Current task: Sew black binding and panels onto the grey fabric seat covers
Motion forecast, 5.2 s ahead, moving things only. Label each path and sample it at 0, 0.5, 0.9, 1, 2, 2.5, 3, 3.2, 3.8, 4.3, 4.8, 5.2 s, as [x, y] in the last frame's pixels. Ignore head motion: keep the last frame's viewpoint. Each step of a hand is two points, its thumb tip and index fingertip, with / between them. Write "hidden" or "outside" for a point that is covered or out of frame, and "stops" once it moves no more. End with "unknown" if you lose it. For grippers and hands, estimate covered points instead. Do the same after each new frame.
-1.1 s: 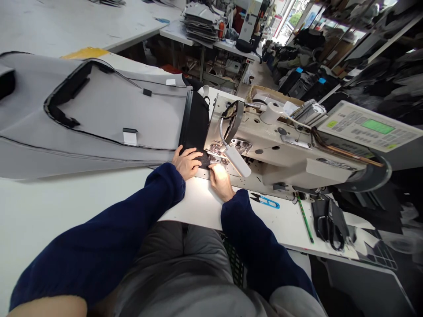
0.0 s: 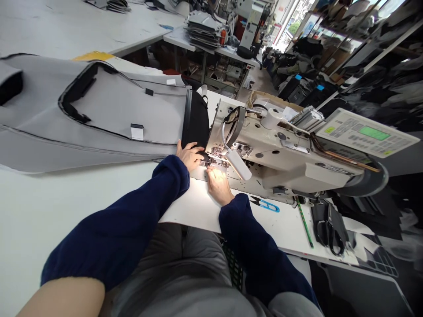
grey and black fabric seat cover: [112, 113] [111, 112] [110, 112] [106, 113] outside outside outside outside outside outside outside outside
left hand: [200, 159]/[204, 160] [200, 159]/[205, 160] [191, 141]/[192, 136] [186, 128]/[181, 126] unknown
right hand: [211, 179]/[205, 171] [211, 179]/[205, 172] [210, 178]/[205, 173] [210, 177]/[206, 173] [194, 186]/[189, 176] [145, 192]/[142, 173] [157, 178]/[154, 169] [158, 180]/[159, 171] [159, 184]/[157, 170] [159, 198]/[139, 186] [162, 195]/[157, 175] [171, 193]/[172, 178]

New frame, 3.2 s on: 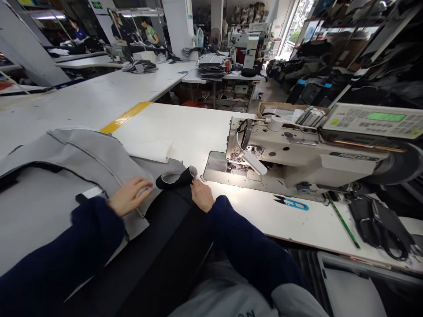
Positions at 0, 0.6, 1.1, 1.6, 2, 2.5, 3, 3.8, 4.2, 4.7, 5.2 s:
grey and black fabric seat cover: [83, 211] [81, 208] [85, 206] [86, 206] [98, 204] [137, 195] [141, 193] [138, 196] [139, 196] [138, 198] [136, 198]
left hand: [154, 195]/[155, 193] [173, 210]/[187, 206] [187, 198]/[183, 205] [188, 181]/[186, 174] [195, 178]/[194, 173] [222, 180]/[219, 177] [217, 176]/[219, 177] stops
right hand: [191, 186]/[191, 179] [192, 189]/[190, 179] [193, 201]/[179, 191] [195, 198]/[190, 182] [203, 196]/[202, 183] [223, 194]/[222, 188] [210, 196]/[209, 191] [208, 197]/[206, 196] [208, 200]/[204, 196] [221, 185]/[222, 179] [224, 182]/[223, 183]

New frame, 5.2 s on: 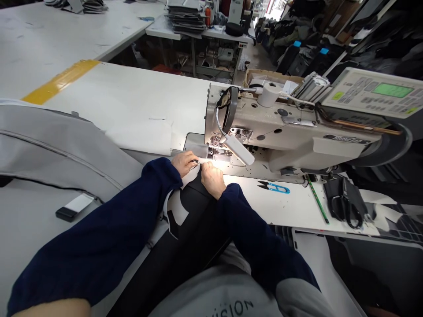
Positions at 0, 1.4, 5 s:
grey and black fabric seat cover: [79, 204] [80, 205] [109, 198]
left hand: [196, 162]/[198, 162] [195, 164]/[194, 159] [157, 228]/[167, 210]

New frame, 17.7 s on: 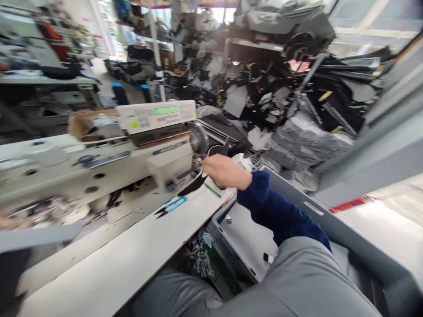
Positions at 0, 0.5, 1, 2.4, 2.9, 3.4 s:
curved black fabric strip with grey backing: [193, 184] hidden outside outside outside outside
right hand: [206, 172]/[204, 175] outside outside outside outside [53, 275]/[40, 281]

